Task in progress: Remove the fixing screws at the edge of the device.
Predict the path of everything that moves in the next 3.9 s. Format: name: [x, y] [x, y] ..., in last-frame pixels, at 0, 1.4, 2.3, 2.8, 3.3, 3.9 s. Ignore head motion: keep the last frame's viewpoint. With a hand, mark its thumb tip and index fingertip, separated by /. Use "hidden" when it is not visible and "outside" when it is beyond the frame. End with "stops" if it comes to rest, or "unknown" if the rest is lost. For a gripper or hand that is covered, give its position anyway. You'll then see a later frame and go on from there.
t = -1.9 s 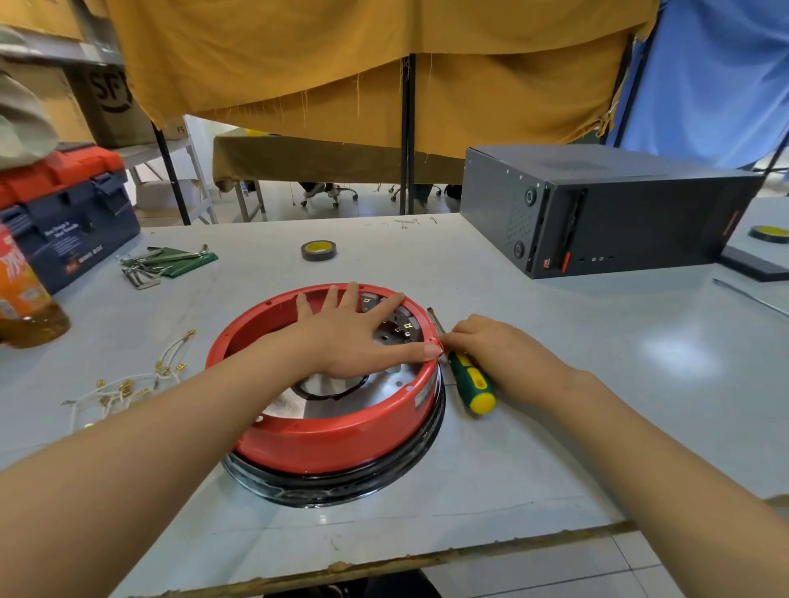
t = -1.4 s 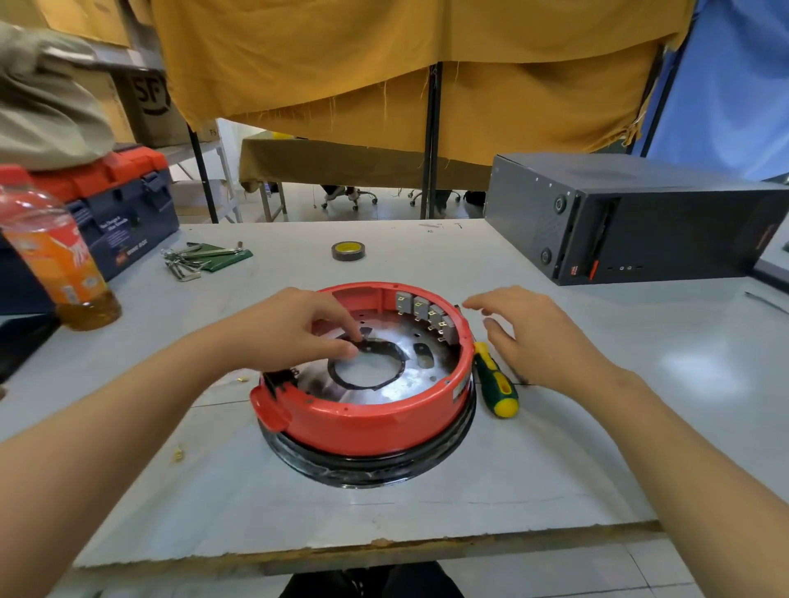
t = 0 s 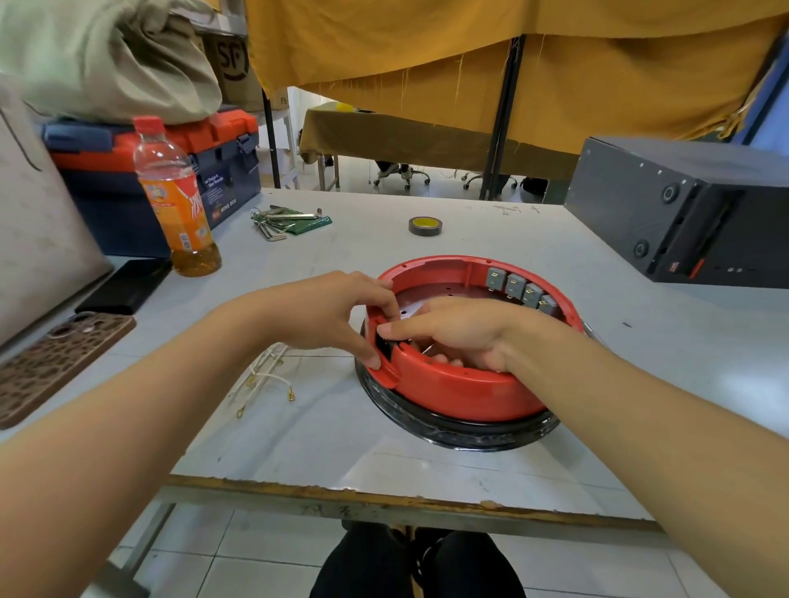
black power socket: [386, 344] [390, 328] [393, 276] [342, 262] [342, 297] hidden
left hand: [383, 360]/[404, 323] [393, 357]/[399, 318] [378, 275]/[388, 261] [329, 262]/[331, 260] [329, 294]/[330, 294] [420, 268]/[418, 250]
right hand: [374, 332]/[395, 352] [380, 312]/[382, 335] [388, 260]/[393, 273] [418, 274]/[412, 278] [459, 293]/[458, 288] [489, 278]/[480, 268]

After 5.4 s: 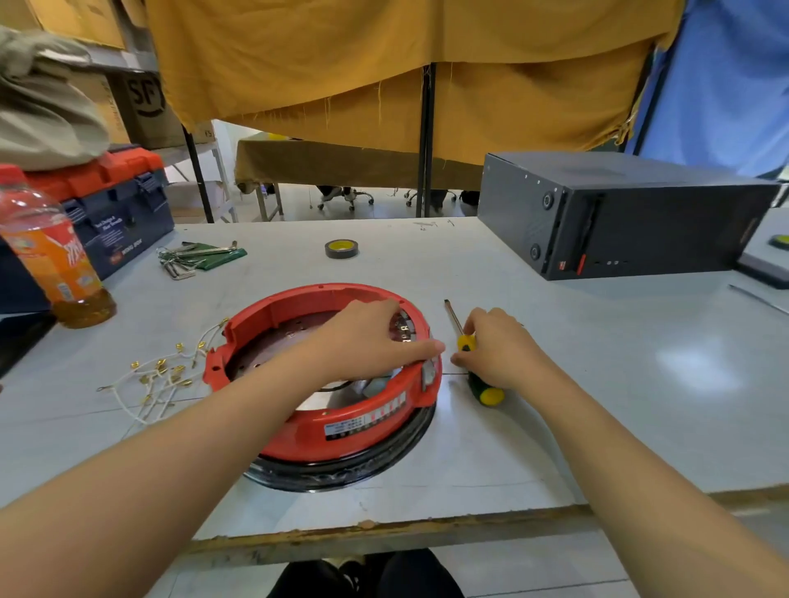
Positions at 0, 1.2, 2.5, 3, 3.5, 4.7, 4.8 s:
green and yellow screwdriver: [476, 366] [455, 243] [492, 175] [469, 161] [462, 173] [428, 169] [424, 170]
left hand: [445, 339]/[410, 324] [402, 318]/[398, 291] [394, 314]/[393, 315] [406, 307]/[413, 298] [406, 305]/[415, 297] [411, 312]/[415, 296] [409, 311]/[417, 296]
right hand: [451, 351]/[466, 330] [447, 274]/[440, 240] [476, 177]/[473, 190] [452, 164]/[465, 177] [443, 177]/[455, 188] [403, 187]/[423, 203] [400, 189]/[422, 203]

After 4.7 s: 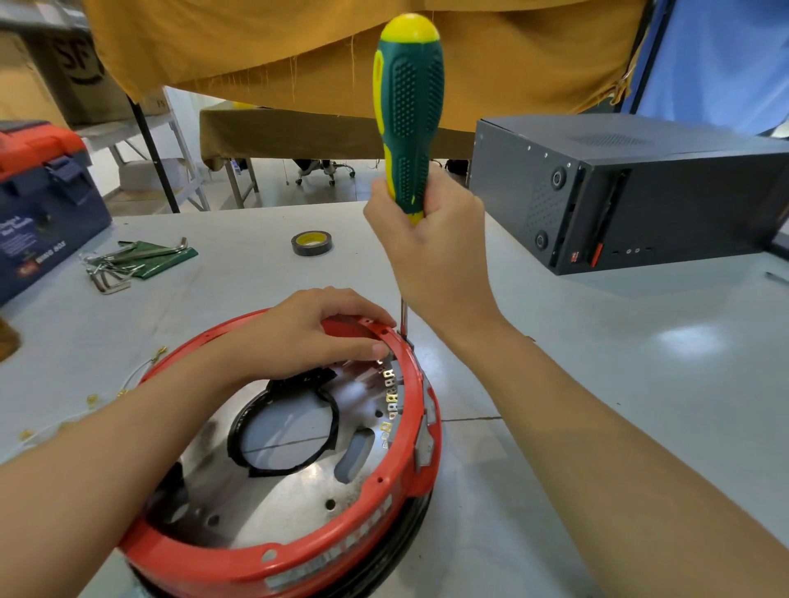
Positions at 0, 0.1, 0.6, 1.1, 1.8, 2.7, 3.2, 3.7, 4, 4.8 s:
round red and black appliance base: [284, 450] [283, 450] [284, 448] [286, 447] [286, 447] [282, 451] [293, 470] stops
green and yellow screwdriver: [408, 166] [403, 169] [316, 179] [292, 199] [336, 165] [384, 163] [397, 163] [450, 150] [438, 156] [419, 155]
left hand: [395, 349]/[400, 322] [392, 352]/[402, 322] [389, 352]/[398, 329] [386, 348]/[388, 330] [392, 354]/[398, 320] [394, 361]/[393, 329] [401, 361]/[387, 331] [405, 359]/[387, 331] [406, 360]/[389, 331] [395, 348]/[389, 330]
right hand: [373, 179]/[405, 208] [369, 182]/[402, 209] [307, 202]/[317, 222] [286, 223]/[307, 246] [318, 203]/[330, 214] [346, 182]/[362, 204] [354, 179]/[383, 205] [406, 161]/[417, 206] [395, 158]/[407, 192] [380, 157]/[391, 186]

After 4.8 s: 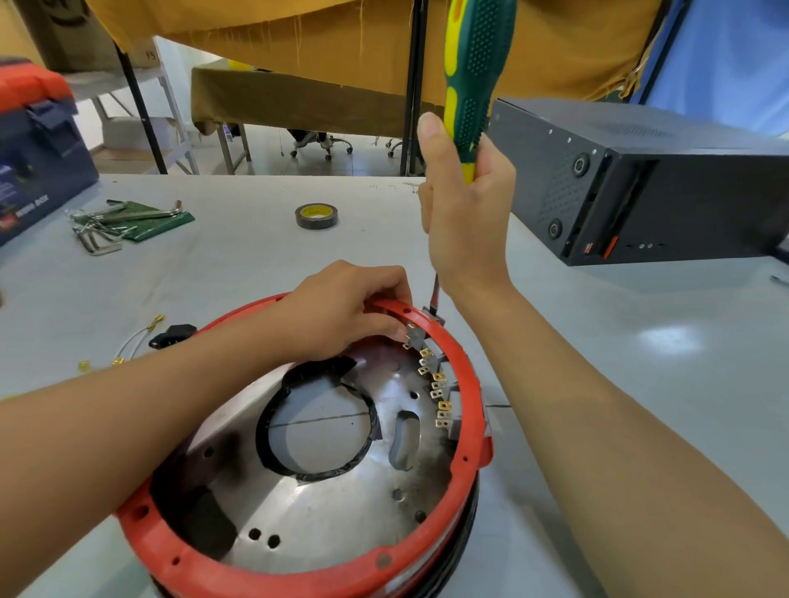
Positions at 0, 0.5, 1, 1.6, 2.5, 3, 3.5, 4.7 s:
round red and black appliance base: [306, 444] [305, 443] [308, 440] [306, 439] [310, 445] [312, 446] [320, 427] [326, 427]
green and yellow screwdriver: [467, 121] [468, 120] [469, 122] [461, 122] [470, 122] [493, 132] [456, 126] [490, 196]
small grey switch block: [419, 333] [419, 330] [423, 324] [424, 321] [428, 323] [425, 331] [402, 311] [403, 310]
left hand: [413, 330]/[409, 310] [412, 328]/[408, 309] [421, 340]/[411, 315] [423, 341]/[406, 314] [428, 339]/[412, 314] [408, 322]/[409, 313] [392, 307]/[388, 302] [393, 305]/[384, 297]
right hand: [420, 122]/[436, 153] [420, 124]/[437, 157] [422, 127]/[438, 159] [416, 128]/[433, 158] [420, 134]/[436, 171] [429, 138]/[447, 157] [399, 145]/outside [462, 202]/[524, 182]

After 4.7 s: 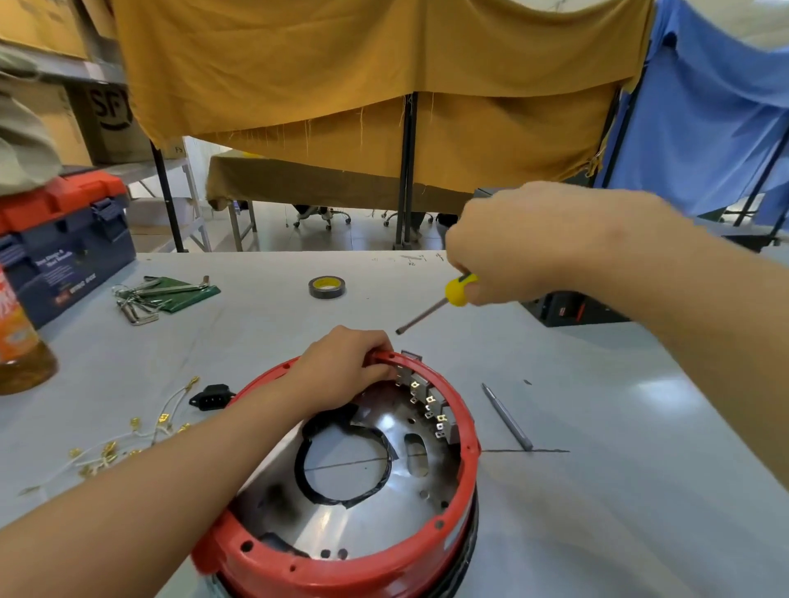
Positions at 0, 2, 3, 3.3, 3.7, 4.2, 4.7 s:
green and yellow screwdriver: [469, 284] [452, 311] [473, 332] [480, 320] [472, 347] [481, 356] [469, 360]
small grey switch block: [407, 369] [407, 369] [426, 369] hidden hidden hidden [392, 333]
left hand: [398, 365]/[390, 359] [400, 367]/[392, 360] [390, 358]/[391, 360] [395, 364]/[394, 362] [400, 353]/[393, 364] [435, 368]/[422, 360] [386, 335]/[398, 319]
right hand: [449, 287]/[491, 275] [456, 306]/[446, 289] [469, 307]/[485, 307] [462, 317]/[490, 307] [459, 318]/[465, 336] [469, 332]/[460, 343] [456, 332]/[445, 346]

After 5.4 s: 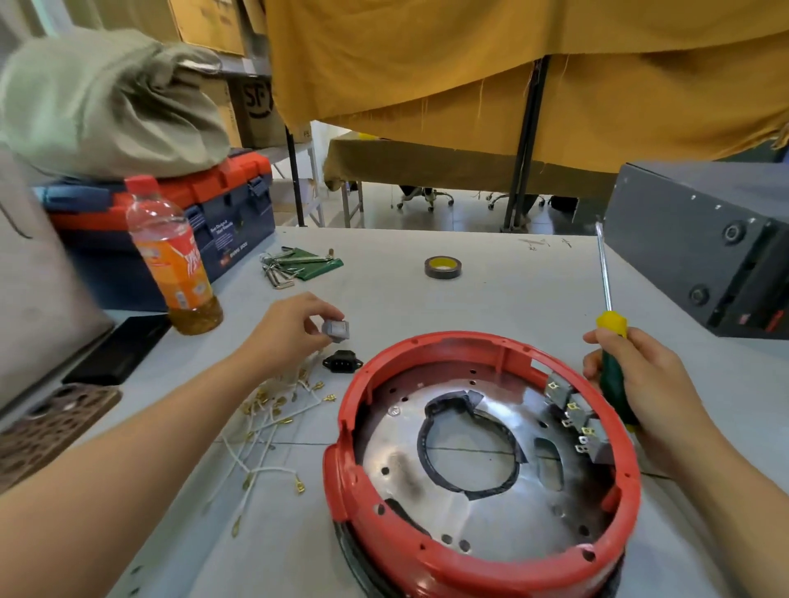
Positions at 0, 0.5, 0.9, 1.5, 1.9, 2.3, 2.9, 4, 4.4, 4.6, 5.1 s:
green and yellow screwdriver: [615, 355] [617, 351] [614, 349] [629, 343] [664, 341] [679, 282] [741, 210] [708, 213] [686, 204] [644, 197] [594, 230]
small grey switch block: [335, 329] [359, 329] [343, 327] stops
left hand: [331, 336]/[342, 317] [345, 323]/[358, 309] [346, 328]/[356, 314] [539, 353]/[545, 329] [551, 376]/[558, 356] [551, 379]/[560, 358] [556, 394]/[558, 361] [560, 394]/[562, 363] stops
right hand: [596, 327]/[583, 342] [598, 325]/[587, 336] [597, 323]/[583, 336] [606, 314]/[595, 327] [634, 316]/[628, 311] [654, 305]/[630, 289] [710, 181]/[714, 183] [669, 181]/[685, 194] [639, 175]/[660, 200] [592, 179]/[617, 198] [538, 214]/[570, 231]

